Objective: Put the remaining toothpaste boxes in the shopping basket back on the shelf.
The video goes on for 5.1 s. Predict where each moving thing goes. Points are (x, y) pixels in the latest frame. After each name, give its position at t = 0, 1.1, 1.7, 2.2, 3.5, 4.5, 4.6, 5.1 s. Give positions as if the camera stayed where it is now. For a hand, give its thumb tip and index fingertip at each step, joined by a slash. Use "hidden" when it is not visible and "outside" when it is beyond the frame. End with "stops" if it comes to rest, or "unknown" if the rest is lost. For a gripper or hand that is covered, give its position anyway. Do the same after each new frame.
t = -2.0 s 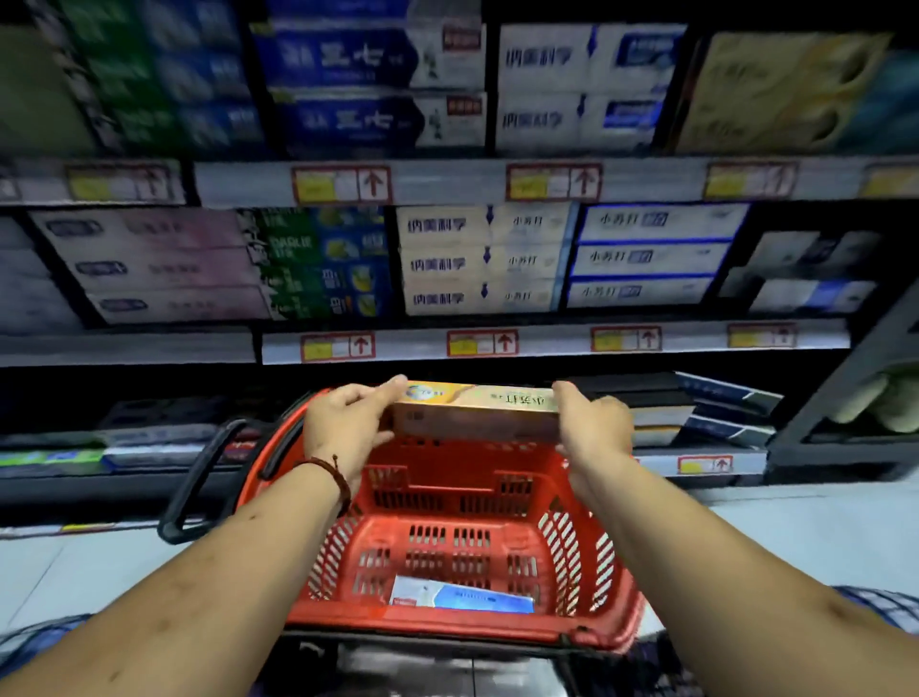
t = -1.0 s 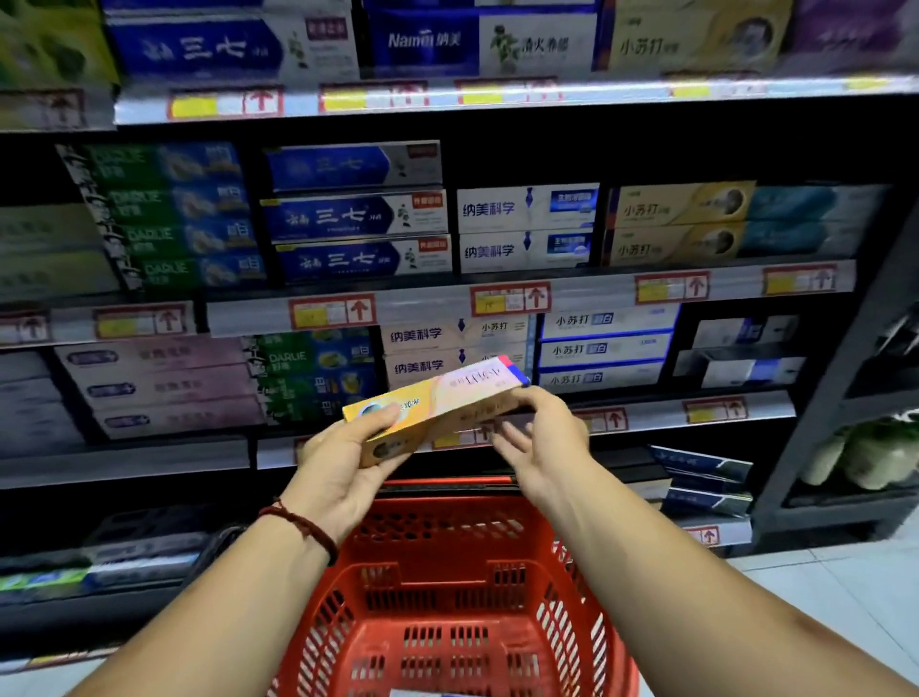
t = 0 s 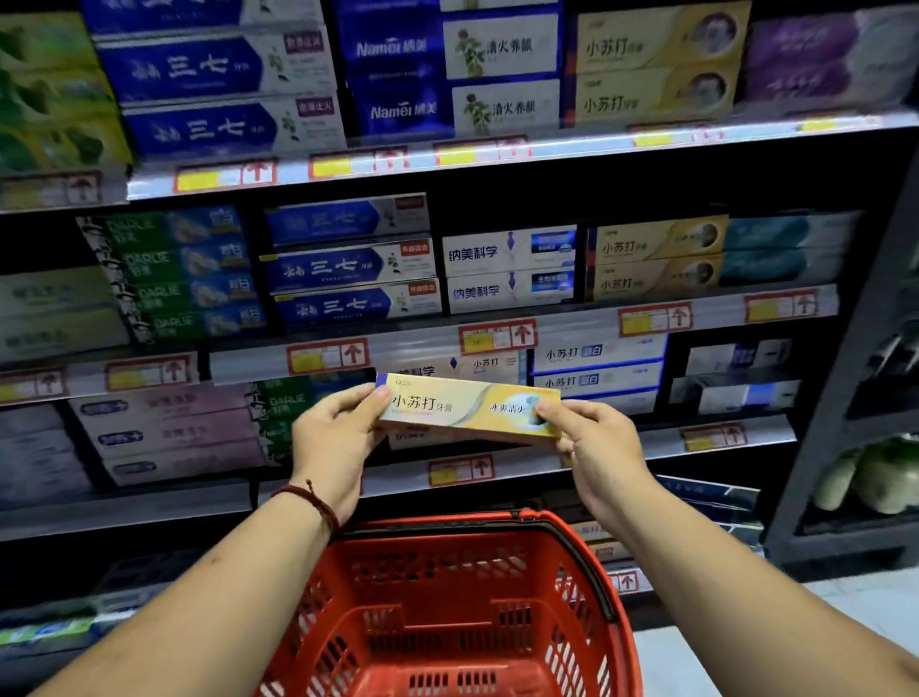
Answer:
yellow toothpaste box: (468, 407) (657, 199) (653, 205) stops
blue and white Sanqi toothpaste box: outside outside outside outside outside (455, 678) (448, 648) (436, 513)
left hand: (390, 396)/(384, 390) (582, 199)/(582, 209) (595, 202)/(590, 216) (600, 222)/(587, 198) outside/(423, 658) outside/(397, 685) (417, 673)/(392, 656) (380, 512)/(374, 491)
right hand: (532, 405)/(546, 406) (756, 203)/(744, 186) (742, 218)/(738, 215) (691, 222)/(704, 203) outside/(495, 650) (484, 651)/(505, 671) (480, 623)/(500, 643) (507, 481)/(523, 500)

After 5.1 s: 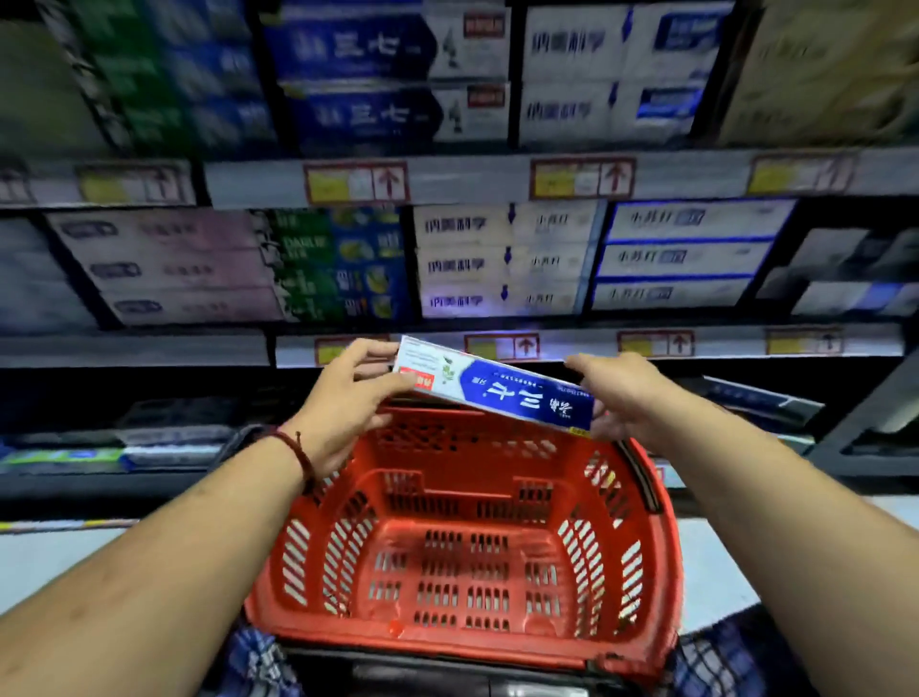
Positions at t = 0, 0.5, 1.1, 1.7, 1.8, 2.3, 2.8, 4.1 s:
blue and white Sanqi toothpaste box: (495, 387) (437, 332) (461, 322) (448, 278) (446, 251) outside outside outside
left hand: (416, 380)/(410, 357) (476, 415)/(453, 369) (389, 347)/(384, 315) (331, 322)/(327, 283) (323, 302)/(317, 256) outside (267, 2)/(276, 23) (97, 125)/(93, 97)
right hand: (565, 364)/(578, 386) (473, 389)/(461, 412) (549, 311)/(566, 293) (540, 295)/(549, 259) (542, 266)/(551, 229) outside outside (223, 119)/(244, 112)

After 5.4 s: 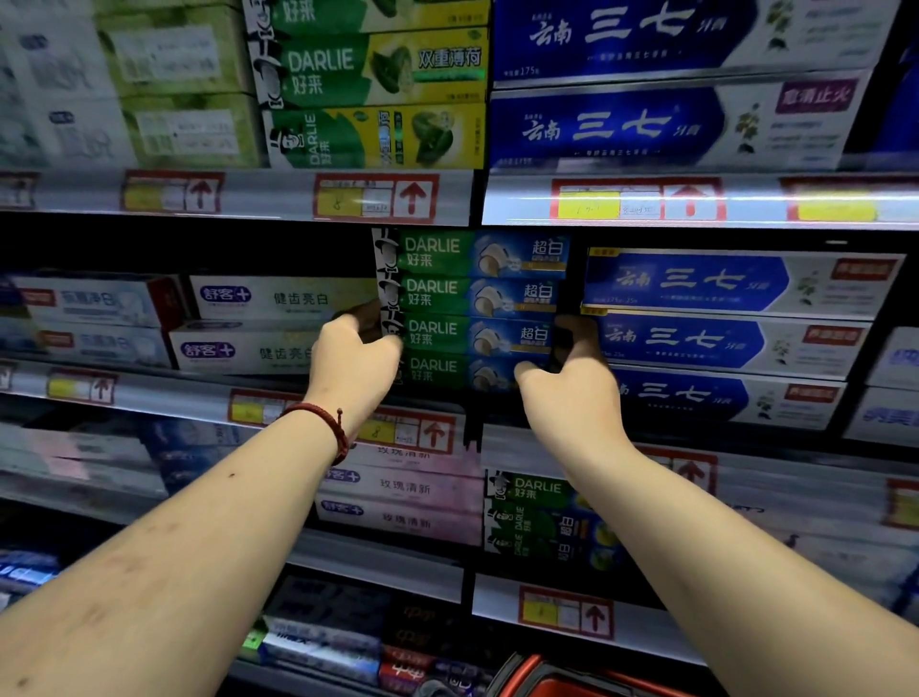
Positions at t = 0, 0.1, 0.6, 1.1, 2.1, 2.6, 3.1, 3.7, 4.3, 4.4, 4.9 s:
left hand: (388, 334)/(382, 303) (376, 319)/(376, 293) (384, 272)/(379, 260) (385, 269)/(377, 262) (473, 320)/(442, 305) (828, 420)/(804, 423) (677, 401)/(617, 392) (607, 393)/(579, 353) (606, 391)/(579, 350) (620, 391)/(592, 351) (635, 337)/(625, 327)
right hand: (527, 360)/(568, 311) (522, 360)/(572, 305) (511, 339)/(560, 278) (522, 340)/(554, 336) (589, 362)/(601, 331) outside (910, 429)/(891, 402) (845, 423)/(849, 409) (844, 411)/(842, 386) (850, 410)/(846, 384) (854, 361)/(848, 356)

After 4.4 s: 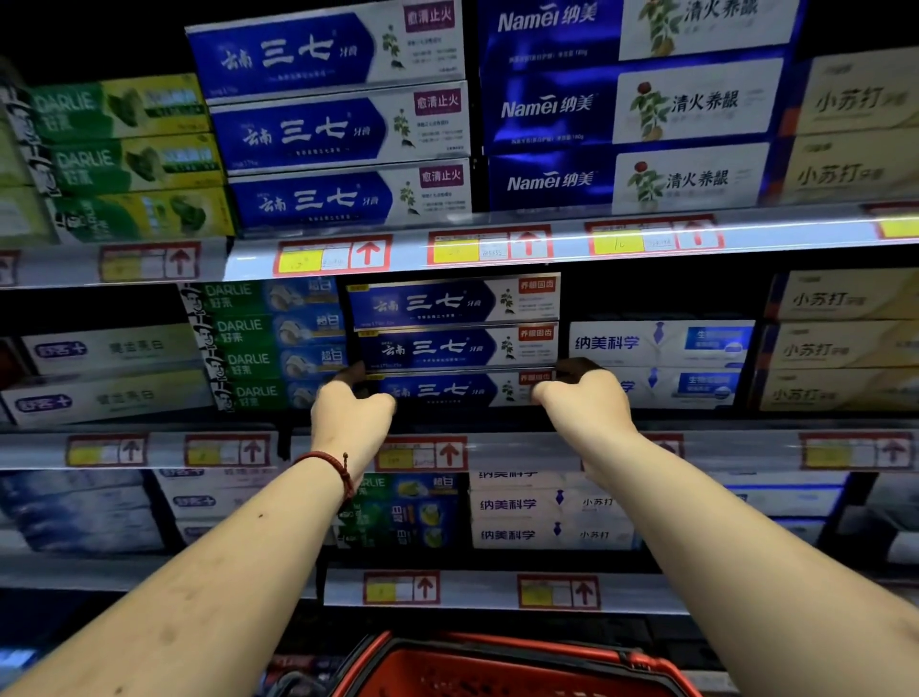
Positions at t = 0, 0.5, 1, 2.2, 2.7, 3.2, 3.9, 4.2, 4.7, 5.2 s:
left hand: (387, 395)/(373, 364) (383, 352)/(377, 344) (500, 387)/(493, 386) (586, 398)/(566, 384) (615, 396)/(608, 396) (812, 403)/(800, 406) (823, 395)/(799, 382) (816, 398)/(807, 396) (850, 343)/(834, 345) (847, 343)/(824, 334)
right hand: (538, 388)/(539, 369) (533, 352)/(539, 348) (627, 383)/(628, 378) (735, 400)/(749, 402) (755, 404)/(760, 402) outside outside outside outside outside

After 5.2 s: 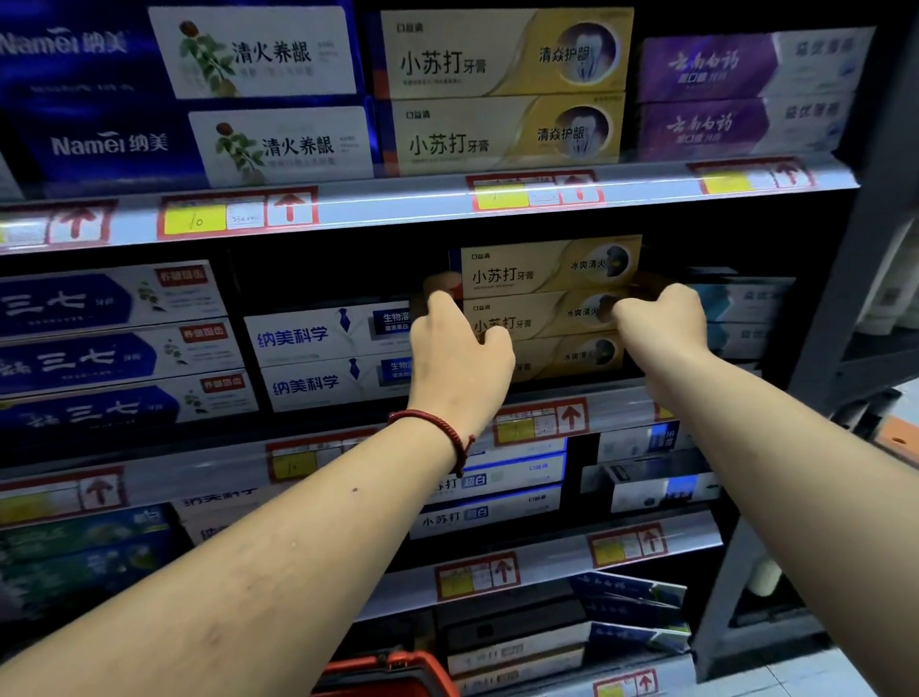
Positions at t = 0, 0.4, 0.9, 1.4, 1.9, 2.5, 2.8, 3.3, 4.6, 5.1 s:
yellow toothpaste box: (549, 267) (551, 266) (553, 246) stops
left hand: (492, 319)/(469, 312) (501, 328)/(470, 307) (461, 517)/(459, 479) (430, 554)/(406, 520) (448, 538)/(422, 509) (442, 527)/(425, 499) (440, 527)/(421, 501) (436, 525)/(419, 498) (366, 541)/(355, 512) (216, 609)/(208, 568)
right hand: (620, 309)/(638, 312) (609, 310)/(625, 312) (578, 433)/(572, 401) (555, 497)/(567, 480) (558, 508)/(574, 466) (565, 516)/(574, 476) (571, 523)/(570, 482) (569, 513)/(572, 476) (512, 522)/(533, 482) (381, 578)/(390, 542)

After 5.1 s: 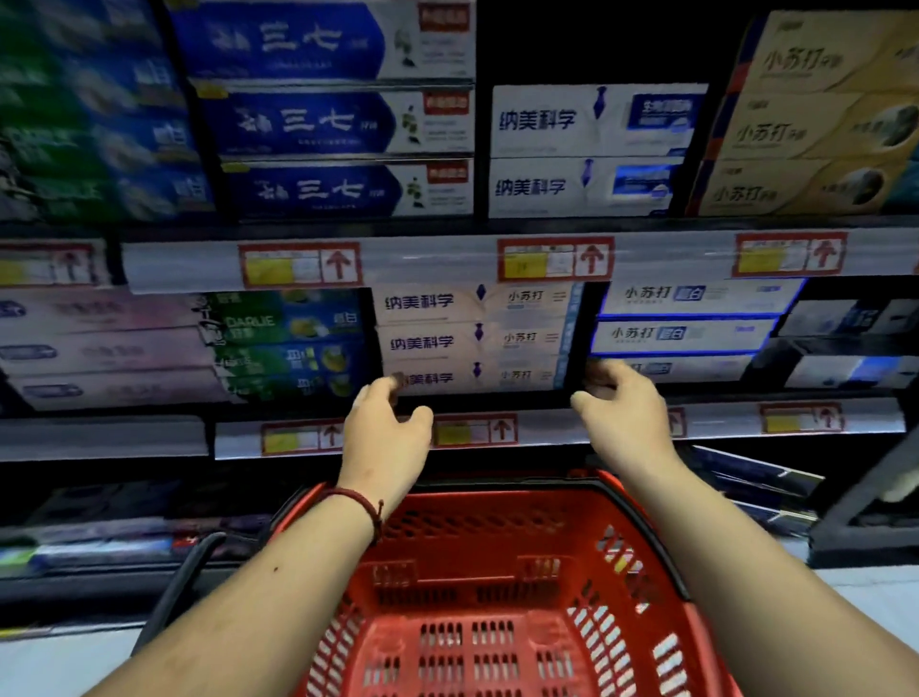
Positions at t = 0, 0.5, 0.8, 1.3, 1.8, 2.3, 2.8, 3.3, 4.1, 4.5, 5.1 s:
left hand: (424, 404)/(404, 373) (418, 381)/(396, 373) (408, 392)/(400, 365) (403, 372)/(393, 354) (397, 356)/(385, 320) (385, 361)/(375, 331) (261, 380)/(236, 366) (235, 389)/(223, 383) (236, 395)/(228, 391) (237, 395)/(227, 388) (225, 371)/(214, 349)
right hand: (579, 400)/(581, 373) (555, 381)/(558, 342) (555, 383)/(550, 355) (558, 373)/(555, 346) (554, 357)/(567, 313) (548, 350)/(566, 313) (400, 407)/(405, 364) (345, 391)/(362, 379) (342, 387)/(343, 379) (343, 383)/(354, 364) (340, 371)/(363, 348)

